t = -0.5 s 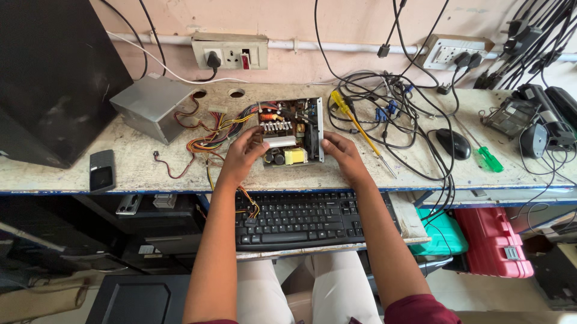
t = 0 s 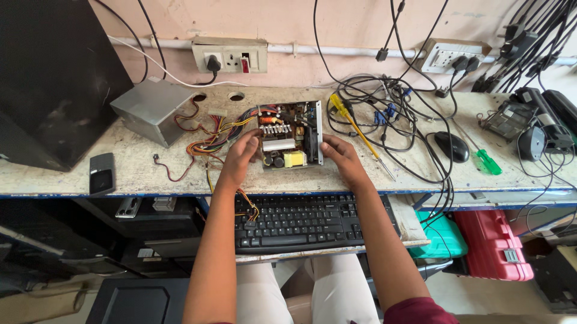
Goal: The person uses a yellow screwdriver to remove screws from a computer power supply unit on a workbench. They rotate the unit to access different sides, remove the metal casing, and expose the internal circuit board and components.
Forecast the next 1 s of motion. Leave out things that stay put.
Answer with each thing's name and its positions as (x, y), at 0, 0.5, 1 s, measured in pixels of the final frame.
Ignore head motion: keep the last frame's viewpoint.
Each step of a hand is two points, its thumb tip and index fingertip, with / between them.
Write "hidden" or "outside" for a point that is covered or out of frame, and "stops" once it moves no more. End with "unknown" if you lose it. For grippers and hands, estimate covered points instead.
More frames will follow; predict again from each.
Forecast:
right hand: (323, 145)/(317, 138) (322, 147)/(317, 138) (311, 164)/(315, 136)

